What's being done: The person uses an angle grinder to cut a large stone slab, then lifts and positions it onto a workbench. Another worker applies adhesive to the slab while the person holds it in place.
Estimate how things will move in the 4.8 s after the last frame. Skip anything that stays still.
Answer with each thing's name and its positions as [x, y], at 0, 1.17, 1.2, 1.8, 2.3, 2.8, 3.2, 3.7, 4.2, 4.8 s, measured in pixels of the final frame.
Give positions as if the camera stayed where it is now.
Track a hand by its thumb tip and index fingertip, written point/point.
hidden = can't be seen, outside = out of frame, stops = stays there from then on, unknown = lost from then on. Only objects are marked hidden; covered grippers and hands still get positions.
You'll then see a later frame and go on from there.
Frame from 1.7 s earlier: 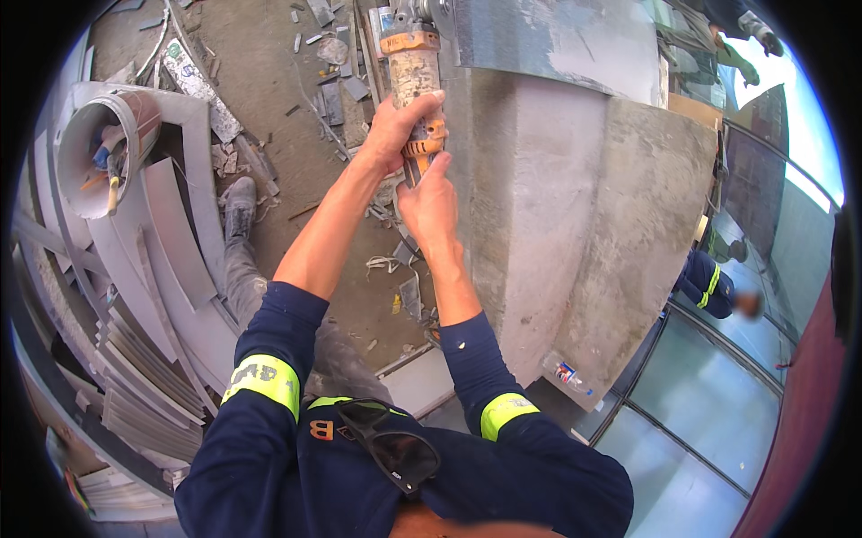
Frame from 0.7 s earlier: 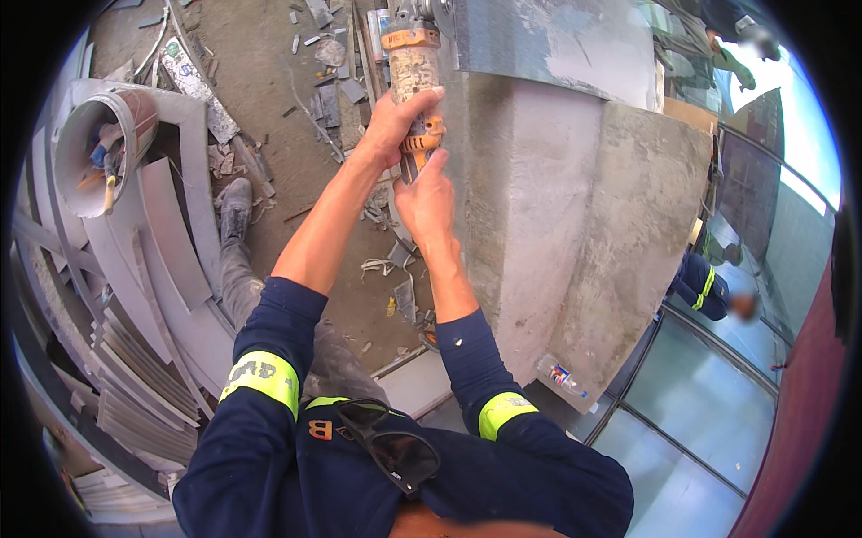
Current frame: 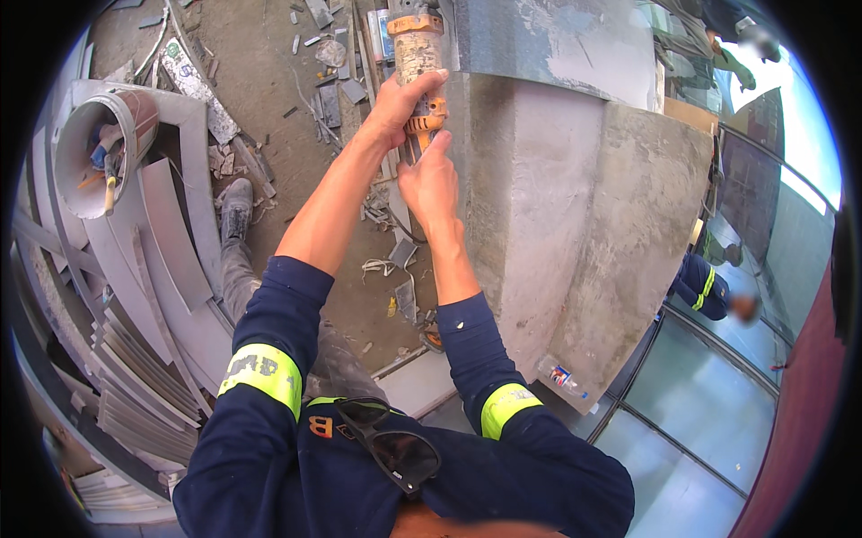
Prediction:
orange angle grinder: [419, 67] [417, 81] [416, 81] [419, 80] [416, 105] [420, 76] [414, 105] [419, 86] [416, 113] [420, 75]
left hand: [441, 75]/[436, 83] [439, 89]/[435, 96] [438, 91]/[434, 98] [443, 93]/[432, 93] [441, 122]/[434, 123] [443, 86]/[436, 92] [438, 122]/[433, 125] [444, 99]/[436, 102] [440, 128]/[434, 130] [447, 87]/[435, 91]
right hand: [406, 163]/[435, 145] [403, 179]/[435, 159] [402, 182]/[434, 162] [407, 180]/[435, 158] [400, 205]/[433, 186] [403, 175]/[435, 154] [401, 207]/[431, 185] [406, 184]/[434, 163] [402, 213]/[432, 190] [406, 175]/[436, 154]

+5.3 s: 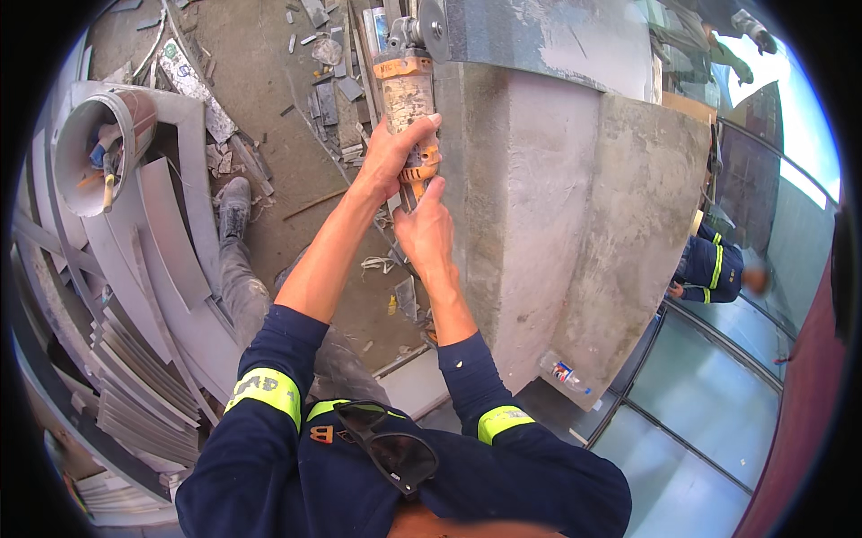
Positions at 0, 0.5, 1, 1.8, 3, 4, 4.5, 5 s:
orange angle grinder: [411, 109] [414, 70] [412, 108] [411, 117] [412, 100] stops
left hand: [437, 120]/[426, 122] [438, 76]/[429, 83] [436, 120]/[430, 125] [434, 130]/[428, 135] [437, 112]/[430, 117] stops
right hand: [401, 210]/[431, 183] [401, 169]/[431, 147] [403, 209]/[432, 187] [401, 218]/[429, 195] [404, 201]/[431, 178] [403, 196]/[430, 175] stops

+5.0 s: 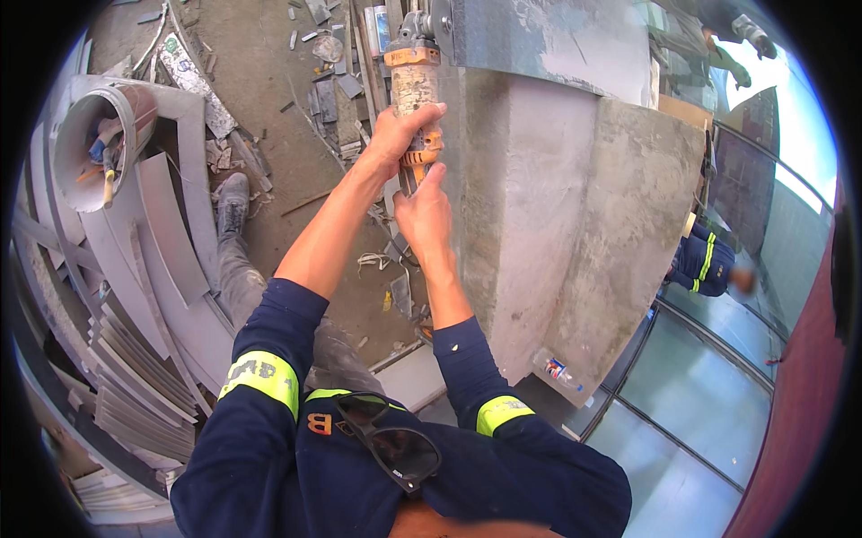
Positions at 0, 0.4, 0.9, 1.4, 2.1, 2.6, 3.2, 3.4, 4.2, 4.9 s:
orange angle grinder: [416, 97] [417, 90] [417, 86] [409, 124] [405, 124] [415, 89] [410, 119] [411, 108] [411, 119] [410, 126]
left hand: [441, 110]/[433, 115] [440, 103]/[433, 110] [437, 87]/[438, 97] [430, 128]/[431, 135] [429, 131]/[426, 137] [437, 93]/[433, 101] [435, 125]/[431, 131] [434, 115]/[431, 120] [437, 127]/[432, 130] [434, 135]/[429, 138]
right hand: [403, 194]/[431, 175] [401, 187]/[431, 167] [399, 186]/[430, 165] [394, 223]/[427, 203] [385, 220]/[414, 210] [388, 185]/[423, 173] [393, 218]/[423, 203] [391, 207]/[422, 190] [394, 216]/[423, 202] [390, 225]/[426, 203]

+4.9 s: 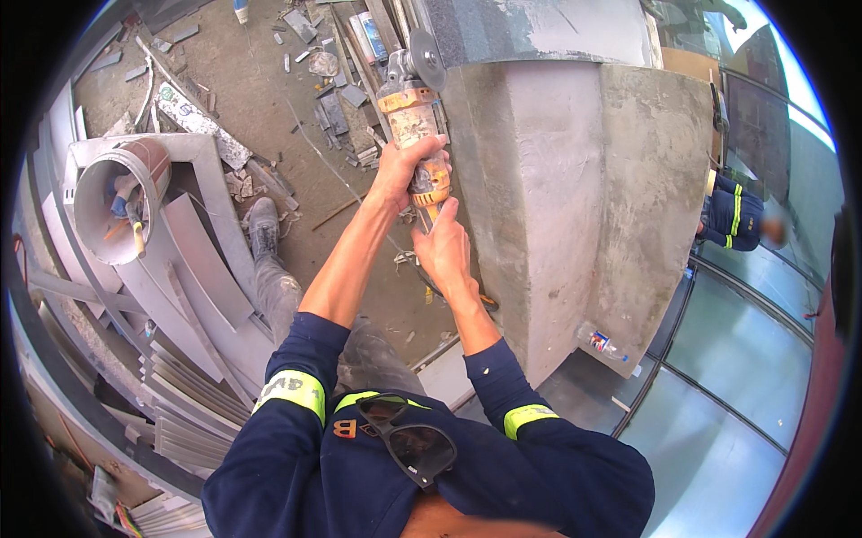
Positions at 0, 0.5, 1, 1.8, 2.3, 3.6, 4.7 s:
orange angle grinder: [416, 134] [417, 131] [416, 126] [414, 123] [411, 130] [418, 116] [398, 223]
left hand: [440, 141]/[437, 143] [441, 136]/[437, 139] [440, 132]/[437, 135] [437, 127]/[434, 129] [433, 134]/[428, 138] [441, 124]/[437, 127] [411, 234]/[416, 232]
right hand: [416, 230]/[446, 204] [416, 226]/[446, 201] [416, 223]/[443, 201] [414, 218]/[441, 197] [409, 218]/[435, 196] [412, 218]/[442, 194] [382, 305]/[385, 296]

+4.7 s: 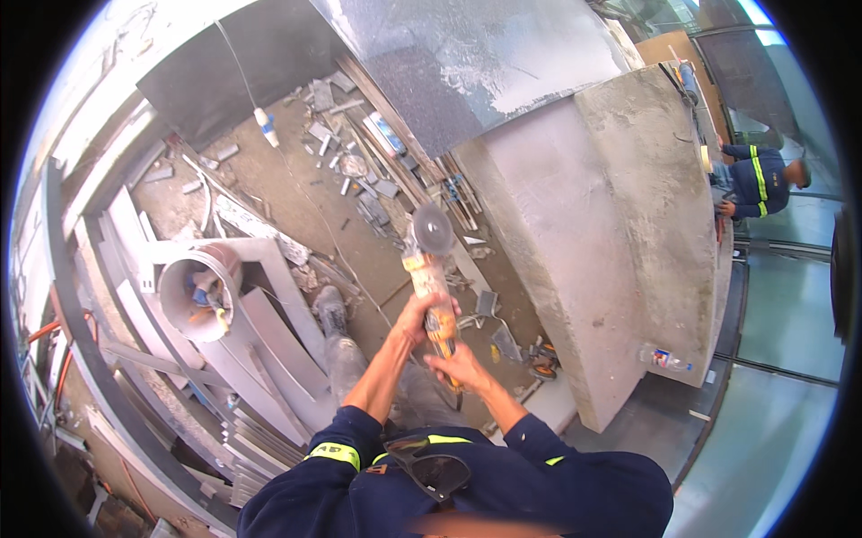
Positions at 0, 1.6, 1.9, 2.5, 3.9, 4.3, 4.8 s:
orange angle grinder: [431, 286] [563, 291] [560, 283] [554, 280] [552, 289] [553, 292] [566, 293]
right hand: [428, 353]/[432, 347] [520, 292]/[517, 299] [511, 275]/[509, 279] [506, 276]/[504, 281] [498, 270]/[492, 282] [507, 279]/[504, 293] [527, 293]/[528, 308]

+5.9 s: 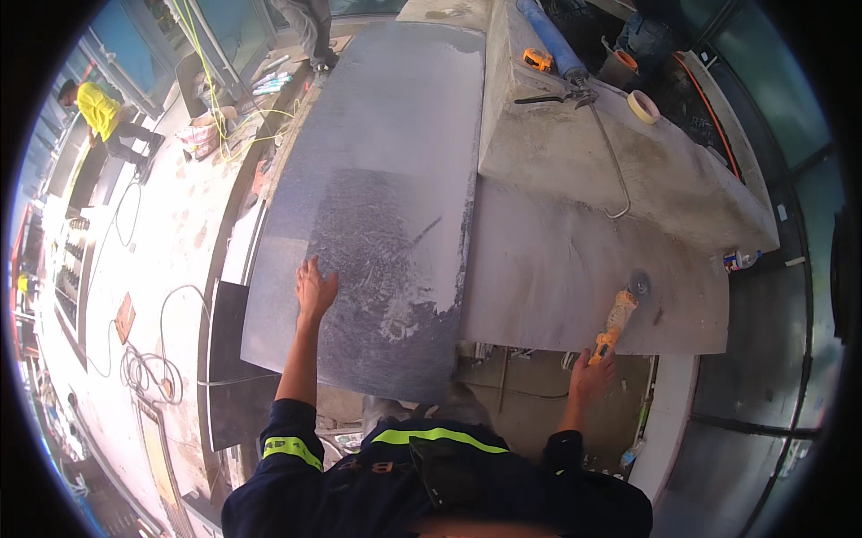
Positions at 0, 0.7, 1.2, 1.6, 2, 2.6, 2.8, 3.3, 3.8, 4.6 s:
orange angle grinder: [617, 320] [594, 334] stops
left hand: [335, 277]/[314, 256] [246, 293]/[239, 293] [257, 308]/[257, 314] stops
right hand: [585, 354]/[611, 352] [522, 302]/[566, 304] [165, 278]/[145, 262] [353, 339]/[354, 311] [443, 343]/[470, 332] [326, 89]/[408, 55] [109, 272]/[97, 226] [149, 155]/[187, 103] [206, 283]/[191, 248] [153, 320]/[135, 299]

